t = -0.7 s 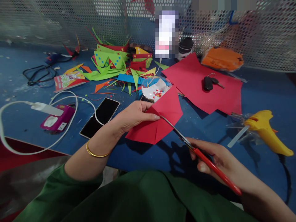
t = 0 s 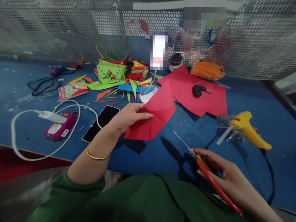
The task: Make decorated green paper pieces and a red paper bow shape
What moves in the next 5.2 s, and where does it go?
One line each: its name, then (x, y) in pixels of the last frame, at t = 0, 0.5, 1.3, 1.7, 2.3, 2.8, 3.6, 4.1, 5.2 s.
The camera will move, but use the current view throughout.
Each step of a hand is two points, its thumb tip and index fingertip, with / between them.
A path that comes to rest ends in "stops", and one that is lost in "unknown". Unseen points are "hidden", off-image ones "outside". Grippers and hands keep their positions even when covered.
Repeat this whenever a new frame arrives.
folded red paper piece: (154, 116) (151, 119) (158, 146) (162, 142) (163, 144) (163, 143) stops
scissors with red and yellow handles: (201, 162) (192, 109) (195, 107) stops
left hand: (156, 117)/(155, 113) (155, 119)/(152, 115) (166, 141)/(167, 137) (167, 145)/(164, 140) (164, 144)/(165, 142) (165, 140)/(165, 142) (165, 139)/(164, 141) stops
right hand: (194, 168)/(189, 152) (194, 114)/(197, 107) (178, 144)/(170, 139) (177, 142)/(172, 140) (175, 145)/(171, 144) (175, 141)/(175, 143) (177, 140)/(176, 141) stops

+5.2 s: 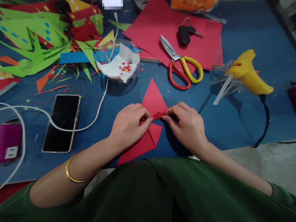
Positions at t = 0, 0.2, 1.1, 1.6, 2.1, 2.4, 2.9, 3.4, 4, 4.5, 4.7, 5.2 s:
folded red paper piece: (150, 121) (150, 121) (153, 118) (153, 119) (153, 118) (153, 118) (153, 123) (153, 118) (147, 120) (147, 116) (156, 124) (155, 124)
left hand: (149, 117)/(148, 121) (150, 118)/(148, 121) (160, 139)/(154, 121) (158, 142)/(154, 120) (158, 141)/(153, 120) (164, 146)/(153, 120) (167, 160)/(149, 118) (164, 145)/(152, 122) (143, 137)/(148, 129) (134, 127)/(143, 122) (142, 127)/(148, 116) (145, 134)/(146, 131)
right hand: (164, 115)/(166, 117) (163, 114)/(166, 117) (166, 114)/(167, 116) (151, 152)/(153, 121) (158, 146)/(162, 118) (158, 146)/(164, 118) (161, 148)/(165, 117) (168, 129)/(160, 118) (160, 122)/(156, 119) (166, 130)/(155, 125) (170, 143)/(160, 135) (160, 151)/(161, 143)

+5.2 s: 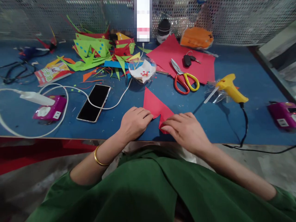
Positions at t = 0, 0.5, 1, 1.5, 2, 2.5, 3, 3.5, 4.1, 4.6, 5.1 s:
left hand: (152, 118)/(153, 117) (152, 114)/(152, 115) (144, 107)/(148, 109) (148, 113)/(149, 114) (148, 111)/(147, 114) (147, 112)/(146, 114) (148, 111)/(146, 115) (147, 117)/(149, 113) (158, 130)/(156, 114) (161, 130)/(157, 114) (156, 132)/(152, 115)
right hand: (162, 126)/(163, 125) (161, 113)/(158, 114) (160, 112)/(160, 114) (160, 112)/(160, 114) (160, 111)/(160, 114) (161, 112)/(160, 113) (163, 114)/(155, 114) (162, 115)/(156, 115) (174, 111)/(161, 105) (168, 116)/(159, 112) (169, 115)/(160, 112)

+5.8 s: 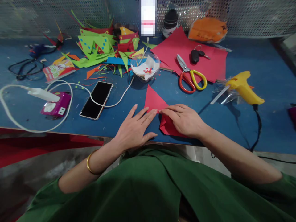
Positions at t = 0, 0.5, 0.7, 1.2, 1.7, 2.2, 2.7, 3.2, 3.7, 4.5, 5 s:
folded red paper piece: (161, 110) (161, 110) (161, 110) (164, 113) (164, 114) (164, 116) (160, 115) (153, 103) (161, 99) (166, 95) (162, 94)
yellow hot glue gun: (242, 87) (242, 87) (242, 87) (242, 87) (242, 87) (242, 87) (242, 87) (242, 87) (242, 87) (237, 84) (275, 73)
left hand: (158, 135)/(158, 112) (152, 131)/(152, 110) (139, 113)/(137, 104) (153, 111)/(145, 105) (152, 111)/(146, 104) (152, 109)/(150, 110) (157, 95)/(154, 98) (158, 84)/(154, 86) (165, 91)/(158, 90) (170, 88)/(171, 91) (164, 92)/(167, 92)
right hand: (170, 116)/(161, 111) (169, 116)/(161, 112) (171, 115)/(160, 112) (169, 106)/(166, 98) (155, 101)/(159, 100) (157, 110)/(157, 109) (158, 100)/(159, 103) (166, 85)/(166, 83) (168, 85)/(171, 83) (239, 91)/(242, 90) (257, 86)/(261, 80)

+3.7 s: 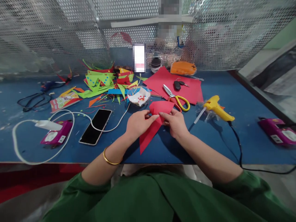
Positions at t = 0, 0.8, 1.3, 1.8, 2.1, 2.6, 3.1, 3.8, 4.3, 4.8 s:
yellow hot glue gun: (216, 107) (214, 106) (234, 99) (172, 111) (172, 117) (168, 117) stops
left hand: (157, 115)/(152, 114) (160, 114)/(161, 116) (156, 117)/(159, 117) (155, 116)/(155, 119) (154, 114)/(155, 119) (153, 114)/(154, 119) (153, 114)/(155, 119) stops
right hand: (159, 112)/(161, 109) (217, 111)/(219, 110) (226, 108)/(228, 103) (167, 118)/(163, 119) (167, 125)/(166, 123) (164, 124)/(163, 122) (165, 124)/(165, 125) stops

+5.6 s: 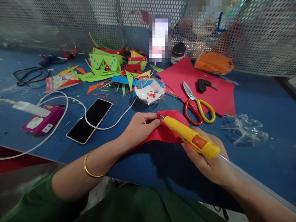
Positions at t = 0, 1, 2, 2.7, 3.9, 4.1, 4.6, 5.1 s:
folded red paper piece: (161, 131) (165, 126) (173, 145) (172, 145) (175, 146) stops
yellow hot glue gun: (191, 136) (233, 108) (280, 132) stops
left hand: (165, 121)/(167, 126) (165, 120)/(163, 127) (170, 136)/(166, 141) (174, 131)/(166, 140) (175, 135)/(169, 140) (175, 135)/(169, 140) (178, 134)/(171, 139) (183, 130)/(176, 136)
right hand: (182, 141)/(184, 143) (218, 115)/(215, 115) (182, 132)/(177, 131) (183, 132)/(178, 131) (177, 137)/(176, 130) (178, 136)/(177, 130) (177, 139)/(177, 133) (177, 137)/(178, 132)

